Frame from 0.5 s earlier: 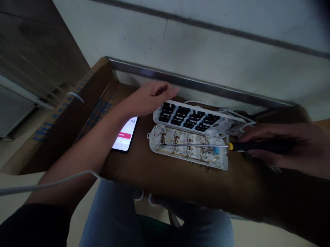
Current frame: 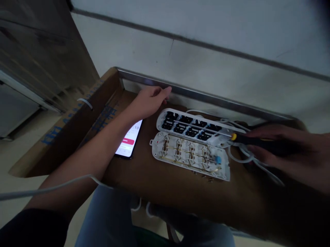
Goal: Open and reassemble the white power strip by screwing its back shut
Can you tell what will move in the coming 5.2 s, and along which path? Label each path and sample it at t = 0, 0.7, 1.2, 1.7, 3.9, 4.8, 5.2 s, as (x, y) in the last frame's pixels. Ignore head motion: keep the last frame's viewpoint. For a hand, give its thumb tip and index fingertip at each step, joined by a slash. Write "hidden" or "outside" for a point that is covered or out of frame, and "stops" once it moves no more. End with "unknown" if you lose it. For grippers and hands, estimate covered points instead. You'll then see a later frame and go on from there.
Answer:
white power strip front cover with blue sockets: (193, 128) (193, 128) (193, 128) (193, 128) (200, 128) (202, 128) (203, 128)
black and yellow screwdriver: (235, 137) (261, 137) (251, 143) (254, 151) (274, 153) (323, 149) (307, 155)
left hand: (173, 86)/(167, 102) (175, 88)/(170, 103) (176, 90)/(171, 104) (177, 88)/(172, 103) (191, 117)/(192, 115) (190, 114)/(190, 113) (192, 115)/(191, 114)
right hand: (246, 151)/(246, 135) (273, 149)/(273, 137) (263, 156)/(262, 140) (267, 161)/(260, 146) (291, 160)/(283, 150) outside outside/(322, 155)

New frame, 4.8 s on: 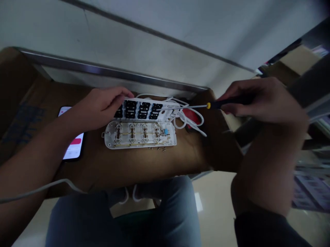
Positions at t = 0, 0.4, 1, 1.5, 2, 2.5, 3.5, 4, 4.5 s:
white power strip front cover with blue sockets: (144, 110) (145, 110) (146, 110) (144, 110) (148, 110) (149, 111) (145, 121) (145, 124) (142, 133)
black and yellow screwdriver: (209, 106) (204, 112) (205, 150) (205, 181) (170, 157) stops
white power cord with plug: (186, 116) (186, 116) (186, 116) (186, 116) (186, 116) (186, 116) (171, 105) stops
left hand: (128, 99)/(133, 99) (129, 99)/(134, 99) (132, 105)/(130, 100) (131, 108)/(126, 102) (131, 107)/(131, 103) (131, 108)/(132, 104) (128, 120)/(137, 120) (132, 138)/(142, 113) (125, 146)/(142, 119)
right hand: (218, 108)/(220, 103) (213, 115)/(213, 111) unknown

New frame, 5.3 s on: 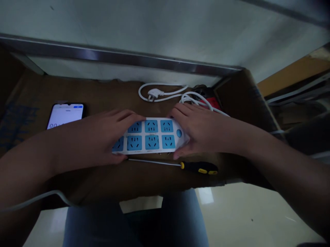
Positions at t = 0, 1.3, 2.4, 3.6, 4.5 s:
white power strip front cover with blue sockets: (147, 136) (148, 118) hidden hidden hidden
white power strip base with copper contacts: hidden (148, 128) (145, 121) (145, 123) (146, 124)
left hand: (125, 148)/(144, 122) (126, 133)/(125, 112) (126, 102)/(126, 110) (120, 105)/(118, 115) (118, 136)/(124, 108)
right hand: (173, 156)/(170, 123) (182, 134)/(165, 118) (173, 105)/(170, 108) (167, 105)/(167, 106) (200, 126)/(192, 114)

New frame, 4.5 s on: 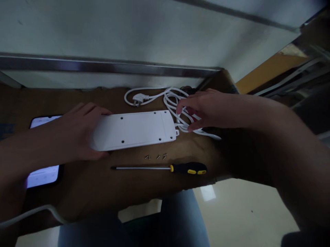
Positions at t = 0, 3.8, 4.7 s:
white power strip base with copper contacts: (134, 130) (126, 135) (126, 135)
black and yellow screwdriver: (172, 168) (214, 89) (218, 85)
small metal screw: hidden (171, 151) (154, 164)
right hand: (187, 127)/(178, 116) (245, 32)/(236, 24) outside/(251, 13)

